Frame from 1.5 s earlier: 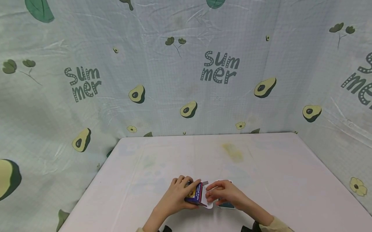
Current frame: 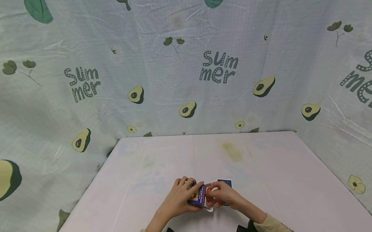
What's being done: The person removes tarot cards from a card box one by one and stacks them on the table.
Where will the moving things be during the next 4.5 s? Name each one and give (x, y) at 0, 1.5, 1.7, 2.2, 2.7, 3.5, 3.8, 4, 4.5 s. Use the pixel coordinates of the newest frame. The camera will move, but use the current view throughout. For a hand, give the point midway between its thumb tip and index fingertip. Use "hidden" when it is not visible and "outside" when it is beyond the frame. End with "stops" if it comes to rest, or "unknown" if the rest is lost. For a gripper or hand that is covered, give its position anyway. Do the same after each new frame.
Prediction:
purple tarot card box: (197, 196) (194, 197) (194, 197) (193, 198) (194, 197) (192, 197) (192, 197) (191, 197) (189, 198)
blue-backed tarot card: hidden (207, 200) (208, 200) (210, 201) (213, 202) (216, 202) (218, 201) (220, 201) (224, 201)
left hand: (201, 196) (199, 197) (198, 198) (198, 198) (199, 197) (197, 197) (196, 197) (195, 198) (192, 198)
right hand: (203, 192) (208, 192) (209, 193) (213, 193) (219, 194) (226, 194) (228, 194) (230, 194) (234, 194)

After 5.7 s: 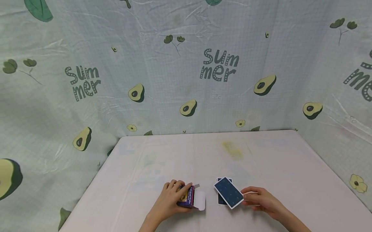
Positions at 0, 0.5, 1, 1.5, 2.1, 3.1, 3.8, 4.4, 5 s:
purple tarot card box: (186, 197) (186, 197) (186, 197) (185, 197) (186, 196) (187, 197) (192, 196) (194, 197) (197, 198)
blue-backed tarot card: (229, 193) (231, 190) (227, 190) (226, 192) (223, 188) stops
right hand: (238, 194) (239, 195) (236, 197) (237, 200) (238, 196) (229, 192) (219, 190) (210, 190) (205, 195)

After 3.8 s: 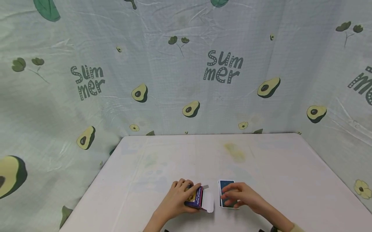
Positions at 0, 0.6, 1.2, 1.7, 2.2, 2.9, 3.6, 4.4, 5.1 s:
purple tarot card box: (194, 197) (197, 198) (199, 200) (200, 200) (201, 201) (201, 202) (199, 203) (197, 202) (195, 200)
right hand: (221, 192) (213, 192) (207, 196) (208, 196) (209, 198) (209, 198) (212, 199) (220, 199) (228, 199)

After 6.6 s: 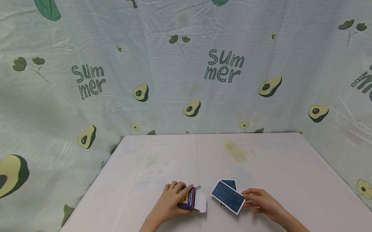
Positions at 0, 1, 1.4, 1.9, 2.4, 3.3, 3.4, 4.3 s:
purple tarot card box: (187, 198) (189, 198) (188, 199) (189, 198) (188, 198) (190, 199) (190, 199) (196, 198)
blue-backed tarot card: (228, 197) (230, 192) (229, 193) (230, 192) (230, 193) (227, 189) stops
left hand: (190, 199) (192, 199) (192, 199) (192, 199) (192, 199) (193, 200) (194, 200) (200, 198)
right hand: (238, 195) (237, 196) (236, 196) (238, 198) (240, 200) (231, 194) (228, 193) (215, 193)

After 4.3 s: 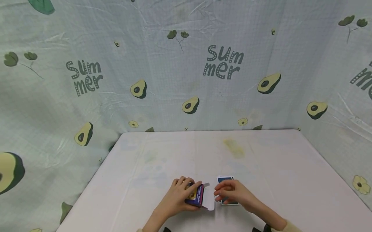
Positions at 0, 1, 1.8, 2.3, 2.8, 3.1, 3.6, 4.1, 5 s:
purple tarot card box: (195, 195) (198, 198) (199, 198) (196, 198) (192, 198) (190, 199) (187, 200) (185, 199) (182, 198)
blue-backed tarot card: hidden hidden (208, 203) (209, 201) (209, 203) (211, 203) (213, 203) (219, 196) (232, 190)
left hand: (199, 196) (203, 199) (204, 199) (200, 198) (197, 200) (195, 200) (192, 200) (189, 199) (185, 198)
right hand: (214, 190) (207, 192) (206, 193) (209, 192) (213, 195) (216, 196) (223, 196) (229, 194) (237, 197)

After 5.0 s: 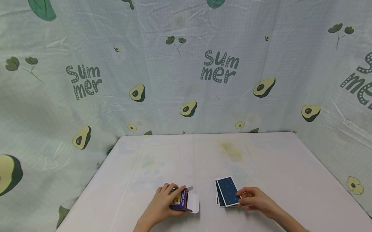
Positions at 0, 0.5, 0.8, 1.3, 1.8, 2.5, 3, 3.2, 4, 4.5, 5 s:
right hand: (234, 198) (234, 198) (233, 200) (232, 201) (230, 198) (230, 198) (229, 198) (229, 198) (229, 198) (229, 196) (225, 193)

